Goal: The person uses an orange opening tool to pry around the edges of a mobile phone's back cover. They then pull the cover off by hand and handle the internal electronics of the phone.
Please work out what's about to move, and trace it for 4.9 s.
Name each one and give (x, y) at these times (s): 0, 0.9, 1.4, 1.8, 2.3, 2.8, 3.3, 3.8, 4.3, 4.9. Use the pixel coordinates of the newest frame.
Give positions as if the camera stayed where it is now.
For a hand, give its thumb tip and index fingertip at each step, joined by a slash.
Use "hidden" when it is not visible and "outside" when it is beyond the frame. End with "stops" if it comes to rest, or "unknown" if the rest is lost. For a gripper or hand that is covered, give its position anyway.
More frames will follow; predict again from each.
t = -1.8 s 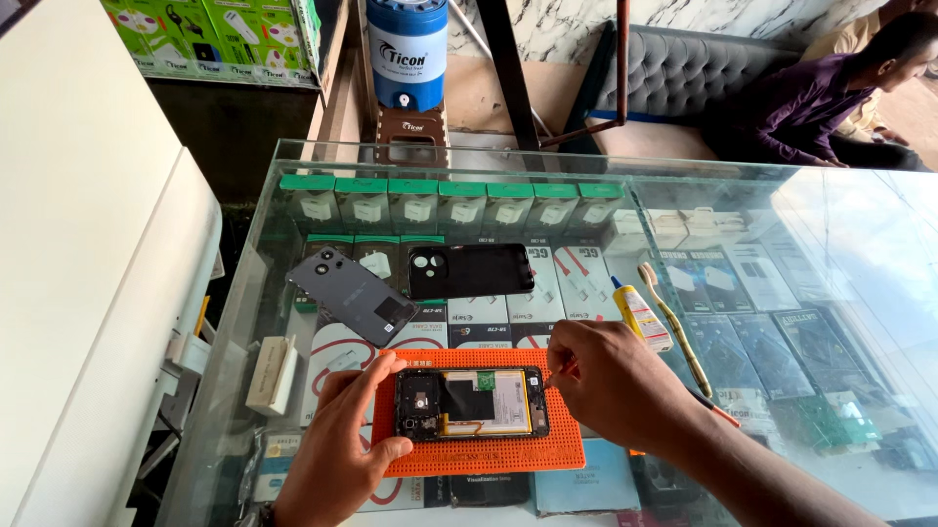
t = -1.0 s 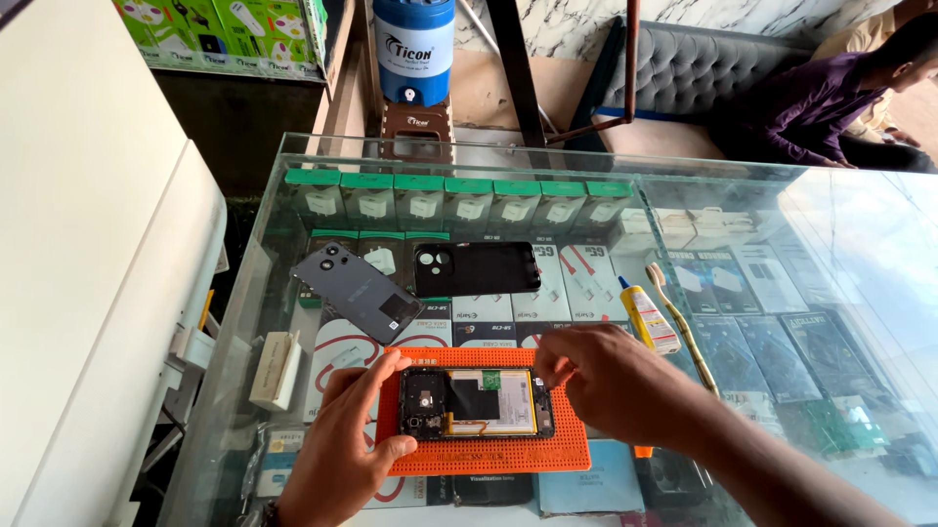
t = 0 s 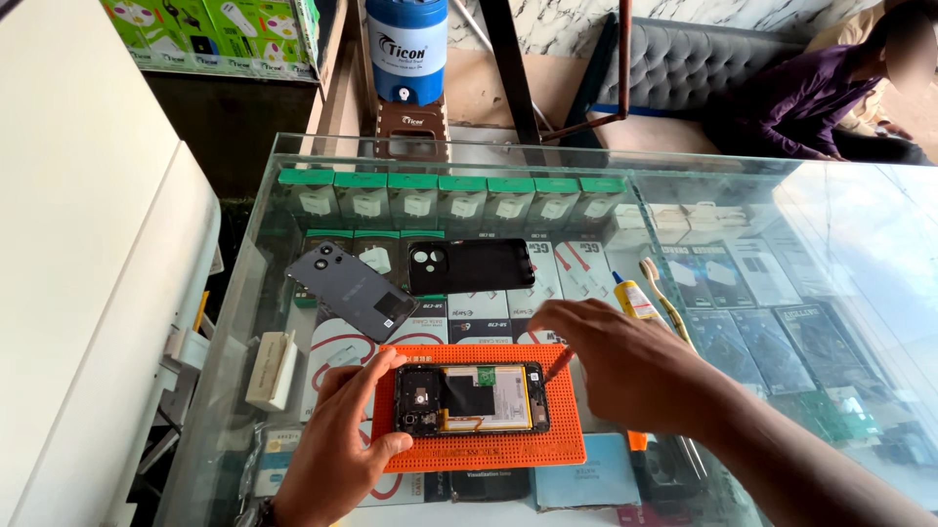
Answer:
small red precision screwdriver: (560, 362) (567, 378) (558, 385) (569, 370) (562, 380) (579, 401) (570, 401) (559, 404) (569, 400) (572, 397)
right hand: (572, 361)/(536, 332) (560, 382)/(567, 373) (576, 391)/(543, 380) (551, 392)/(570, 362) (581, 375)/(538, 344) (572, 413)/(576, 400) (561, 412)/(566, 401) (596, 412)/(545, 362) (548, 414)/(564, 410) (556, 414)/(567, 406)

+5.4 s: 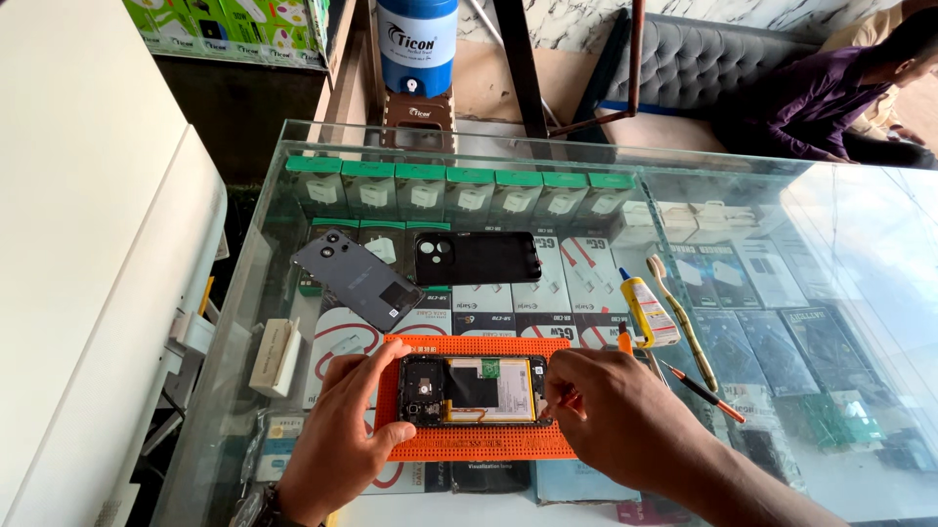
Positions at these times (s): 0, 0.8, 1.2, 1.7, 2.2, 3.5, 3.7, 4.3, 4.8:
small red precision screwdriver: (567, 398) (570, 405) (563, 401) (566, 397) (573, 395) (455, 342) (455, 356) (452, 362) (449, 368)
right hand: (563, 407)/(556, 397) (563, 418)/(561, 405) (547, 411)/(562, 417) (549, 421)/(554, 378) (561, 399)/(556, 393) (439, 359)/(453, 348) (444, 372)/(453, 366) (444, 389)/(469, 376) (449, 389)/(440, 353)

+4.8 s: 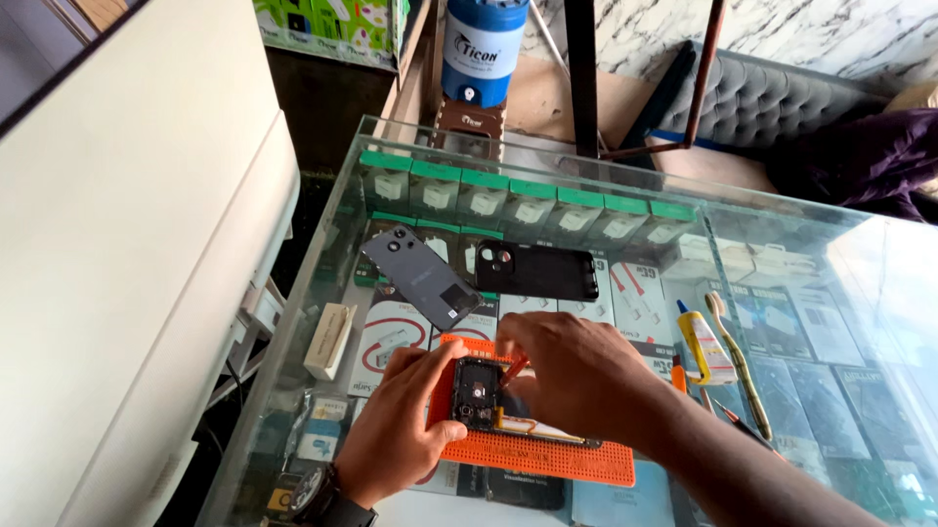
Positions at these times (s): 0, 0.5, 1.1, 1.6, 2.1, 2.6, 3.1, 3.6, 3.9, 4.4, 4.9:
small red precision screwdriver: (514, 369) (507, 350) (469, 332) (472, 339) (470, 341) (483, 340) (478, 352) (473, 362) (478, 360) (496, 371) (512, 382)
left hand: (459, 430)/(453, 339) (462, 432)/(455, 339) (461, 434)/(454, 337) (462, 430)/(427, 320) (463, 431)/(432, 320) (461, 431)/(436, 323) (465, 429)/(441, 325) stops
right hand: (513, 389)/(505, 353) (498, 361)/(504, 353) (476, 337)/(478, 327) (485, 347)/(432, 307) (472, 345)/(484, 335) (488, 348)/(480, 341) (484, 365)/(483, 358) (487, 373)/(443, 352) (491, 365)/(445, 337) (465, 371)/(490, 363) (500, 395)/(508, 382)

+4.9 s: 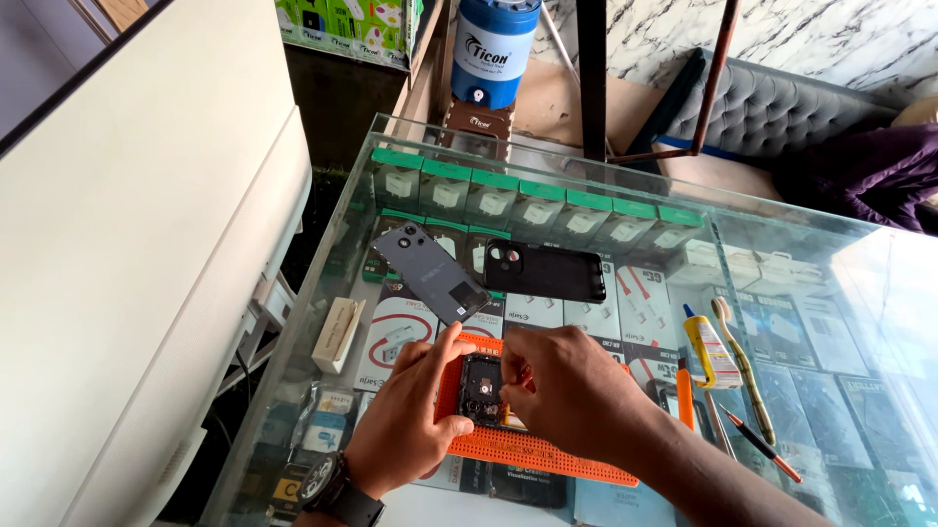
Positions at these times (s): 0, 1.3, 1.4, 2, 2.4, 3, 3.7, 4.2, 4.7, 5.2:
small red precision screwdriver: (522, 381) (507, 403) (509, 402) (511, 399) (507, 385) (492, 384) (488, 389) (482, 383) (474, 386) (465, 390)
right hand: (509, 393)/(518, 381) (530, 411)/(491, 392) (535, 413)/(493, 377) (526, 412)/(492, 377) (513, 394)/(506, 389) (501, 398)/(499, 390) (507, 393)/(460, 361) (495, 392)/(488, 381) (482, 394)/(481, 394) (484, 400)/(449, 364)

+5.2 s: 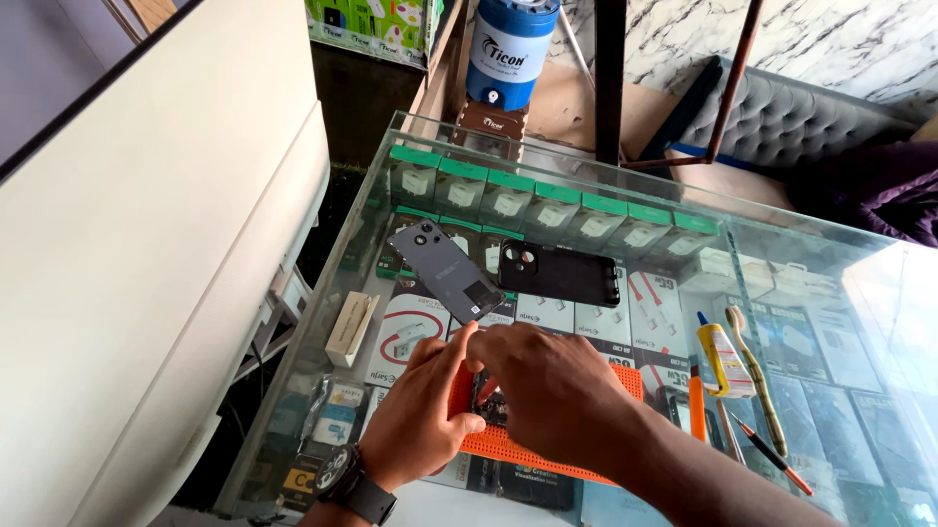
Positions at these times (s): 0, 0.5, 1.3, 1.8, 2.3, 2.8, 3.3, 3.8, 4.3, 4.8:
small red precision screwdriver: (487, 388) (485, 389) (497, 368) (524, 356) (534, 384) (522, 387) (645, 360) (659, 406) (677, 409) (696, 436)
left hand: (481, 425)/(468, 323) (483, 424)/(470, 324) (484, 425)/(473, 321) (483, 426)/(472, 322) (474, 430)/(478, 322) (474, 428)/(479, 323) (477, 428)/(475, 323) (476, 400)/(479, 353) (483, 367)/(485, 358) (490, 355)/(479, 350)
right hand: (506, 398)/(471, 362) (492, 407)/(462, 364) (495, 386)/(501, 382) (519, 366)/(524, 355) (513, 397)/(522, 378) (518, 398)/(516, 391) (638, 352)/(652, 359) (650, 422)/(652, 402) (622, 422)/(625, 407) (624, 425)/(625, 406)

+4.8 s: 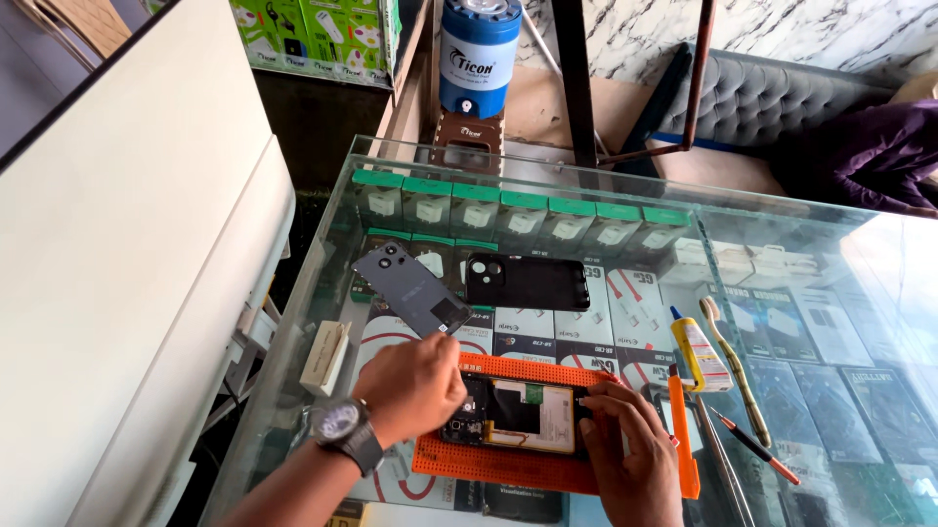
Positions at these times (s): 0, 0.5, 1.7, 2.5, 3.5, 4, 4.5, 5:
left hand: (451, 367)/(439, 364) (420, 298)/(417, 302) (424, 295)/(414, 294) (453, 370)/(446, 377) (460, 410)/(451, 391) (460, 403)/(450, 391) (434, 404)/(444, 397) (454, 409)/(451, 393)

